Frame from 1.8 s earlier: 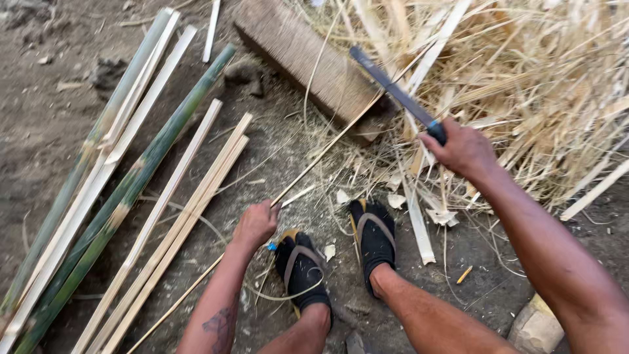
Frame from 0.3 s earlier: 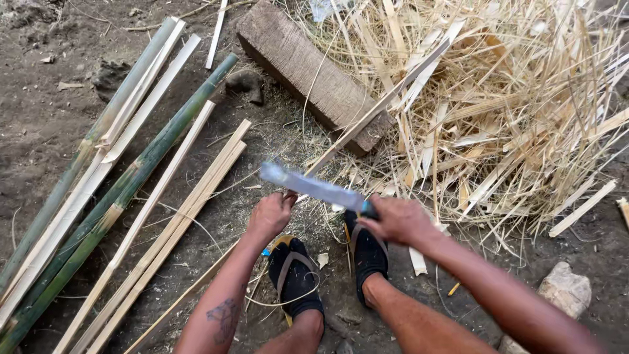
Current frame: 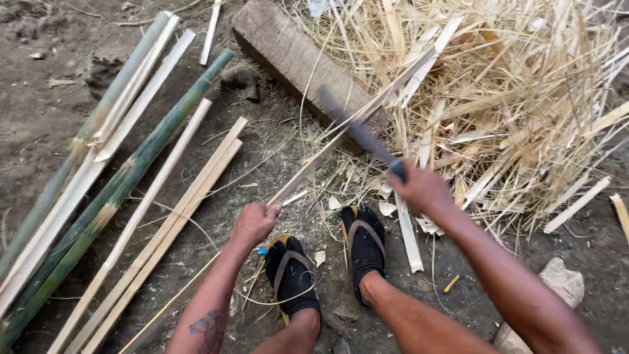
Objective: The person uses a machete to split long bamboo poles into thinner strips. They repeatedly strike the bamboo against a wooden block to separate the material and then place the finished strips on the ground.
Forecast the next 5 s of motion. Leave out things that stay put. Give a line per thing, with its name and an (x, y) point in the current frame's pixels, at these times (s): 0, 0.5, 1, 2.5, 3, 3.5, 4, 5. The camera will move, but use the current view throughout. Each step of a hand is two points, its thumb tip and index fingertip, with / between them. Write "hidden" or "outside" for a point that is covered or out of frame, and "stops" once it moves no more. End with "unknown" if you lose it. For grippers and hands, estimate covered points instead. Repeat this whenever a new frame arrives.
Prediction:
machete: (366, 138) (419, 99) (328, 177) (407, 96) (469, 76) (349, 145) (349, 146) (382, 160)
long thin bamboo strip: (280, 198) (262, 212) (289, 194) (262, 202) (264, 197) (156, 183) stops
thin curled bamboo shaving: (248, 299) (248, 299) (248, 299) (248, 299) (248, 299) (248, 299) (211, 259) (310, 95)
left hand: (280, 205)/(271, 220) (262, 218)/(255, 217) (281, 198)/(277, 204) (257, 215)/(249, 231) (254, 216)/(246, 228) (198, 207)/(202, 185) (198, 223)/(204, 206) (323, 135)/(305, 131)
right hand: (387, 181)/(400, 179) (431, 136)/(449, 140) (358, 207)/(376, 204) (421, 140)/(438, 146) (464, 114)/(477, 132) (360, 182)/(377, 185) (360, 184)/(377, 192) (383, 188)/(382, 198)

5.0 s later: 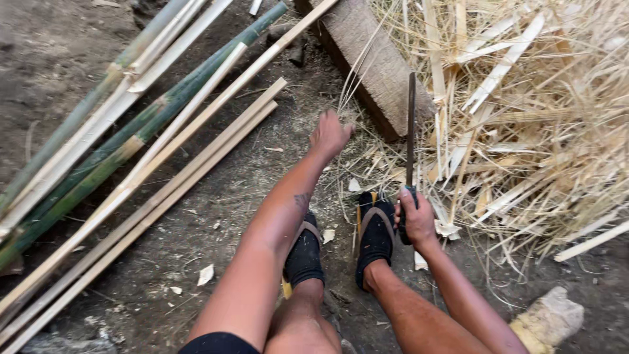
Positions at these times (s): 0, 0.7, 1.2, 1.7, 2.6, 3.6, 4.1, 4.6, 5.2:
machete: (410, 162) (451, 134) (444, 134) (415, 131) (482, 167) (435, 194) stops
long thin bamboo strip: (169, 149) (169, 149) (169, 149) (169, 149) (169, 149) (183, 191) (127, 342) (166, 311) outside
thin curled bamboo shaving: (354, 81) (443, 8) hidden hidden hidden hidden hidden hidden hidden
left hand: (353, 124)/(335, 117) (424, 21)/(424, 23) (391, 126)/(360, 95) (371, 124)/(374, 124) (391, 138)/(409, 119) (207, 180)/(204, 175) (169, 249)/(172, 265) (286, 205)/(288, 213) (537, 327)/(528, 284)
right hand: (403, 192)/(399, 201) (419, 191)/(419, 189) (408, 193)/(418, 188) (408, 178)/(414, 177) (438, 196)/(437, 198) (389, 196)/(395, 175) (338, 153)/(335, 150) (440, 153)/(467, 167) (538, 186)/(514, 178)

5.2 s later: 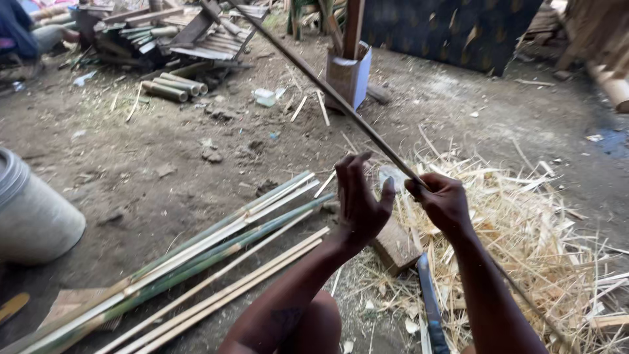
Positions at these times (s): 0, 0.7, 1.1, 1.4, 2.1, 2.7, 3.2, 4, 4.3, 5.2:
machete: (429, 303) (429, 303) (429, 303) (429, 303) (425, 251) (453, 251) (427, 244) (409, 221) (427, 214) (391, 218)
long thin bamboo strip: (398, 162) (401, 99) (400, 94) (359, 185) (295, 204) (315, 202) (319, 208) (340, 210) (334, 218) (332, 228)
left hand: (388, 181)/(372, 155) (402, 105)/(402, 112) (407, 105)/(391, 112) (351, 204)/(344, 212) (264, 245)/(258, 239) (316, 224)/(310, 226) (303, 239)/(297, 230) (339, 239)/(333, 228) (332, 249)/(323, 251) (315, 266)/(308, 266)
right hand: (408, 182)/(410, 191) (448, 13)/(416, 36) (429, 48)/(402, 54) (357, 203)/(358, 209) (418, 287)/(444, 281) (454, 257)/(465, 265) (427, 267)/(431, 273) (412, 257)/(427, 248) (429, 244)/(442, 249) (393, 248)/(407, 249)

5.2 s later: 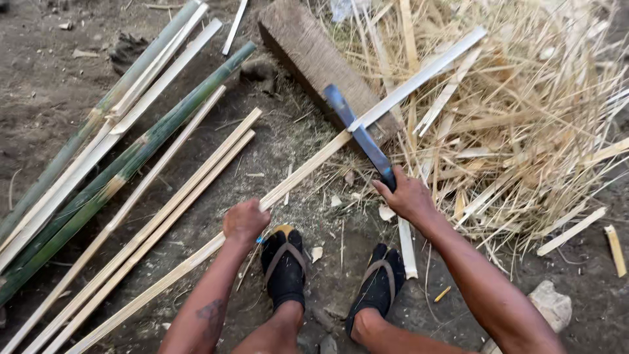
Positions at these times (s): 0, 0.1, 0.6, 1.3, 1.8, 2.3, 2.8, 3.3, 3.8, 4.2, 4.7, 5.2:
machete: (364, 140) (332, 169) (332, 142) (388, 109) (314, 182) (356, 148) (438, 96) (377, 144) (348, 144) (380, 131) (407, 113) (425, 109)
long thin bamboo strip: (275, 195) (274, 200) (255, 201) (261, 213) (255, 209) (253, 208) (257, 206) (274, 191) (278, 187) (270, 197) (259, 203) (264, 206)
left hand: (265, 216)/(256, 216) (264, 214)/(259, 216) (280, 190)/(271, 189) (286, 200)/(279, 204) (276, 197)/(266, 198) (252, 214)/(248, 207) (250, 223)/(246, 223) (281, 197)/(268, 184) (272, 201)/(269, 205) (261, 206)/(253, 209) (240, 227)/(229, 223) (266, 202)/(261, 205)
right hand: (369, 187)/(386, 181) (356, 200)/(369, 198) (359, 191)/(374, 183) (394, 151)/(412, 151) (355, 205)/(370, 195) (387, 182)/(396, 174) (438, 147)/(450, 152) (401, 183)/(420, 174) (362, 196)/(380, 196) (389, 177)/(407, 169) (417, 152)/(436, 149) (430, 151)/(449, 148)

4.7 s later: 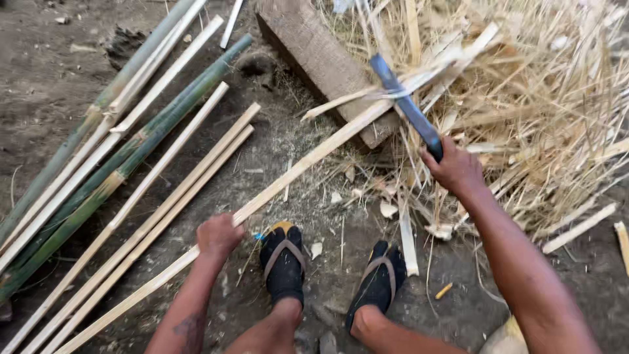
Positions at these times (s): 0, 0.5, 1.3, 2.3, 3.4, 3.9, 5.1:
machete: (409, 108) (427, 104) (405, 129) (381, 128) (338, 154) (346, 153) (481, 69)
long thin bamboo strip: (259, 202) (265, 204) (259, 202) (262, 199) (272, 195) (258, 209) (254, 217)
left hand: (241, 226)/(230, 222) (267, 200)/(262, 204) (250, 224)/(234, 222) (269, 195)/(265, 203) (294, 187)/(283, 199) (266, 208)/(257, 222) (238, 232)/(231, 240)
right hand: (419, 148)/(438, 143) (432, 146)/(452, 143) (420, 180)/(443, 172) (392, 179)/(415, 180) (358, 207)/(378, 203) (370, 197)/(386, 194) (479, 117)/(494, 128)

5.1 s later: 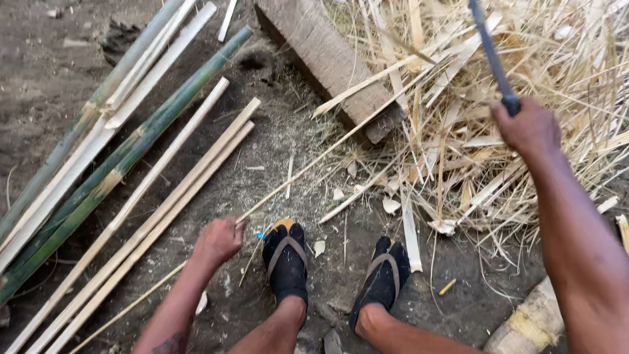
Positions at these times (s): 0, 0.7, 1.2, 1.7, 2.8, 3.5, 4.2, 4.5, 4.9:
machete: (493, 59) (418, 113) (445, 100) (348, 154) (407, 99) (379, 122) (404, 100) (391, 105) (431, 95)
long thin bamboo strip: (258, 206) (267, 198) (266, 190) (286, 186) (272, 194) (282, 191) (269, 198) (292, 182) (285, 185)
left hand: (241, 221)/(234, 229) (259, 206)/(249, 215) (256, 209)/(244, 212) (289, 190)/(279, 200) (259, 214)/(245, 223) (282, 194)/(276, 196) (256, 210)/(250, 213) (301, 179)/(298, 179) (278, 196)/(267, 200)
right hand: (489, 109)/(503, 120) (437, 159)/(456, 159) (451, 148)/(469, 155) (367, 193)/(386, 193) (415, 148)/(433, 150) (397, 173)/(408, 178) (411, 150)/(431, 154) (401, 159)/(416, 163) (441, 137)/(456, 144)

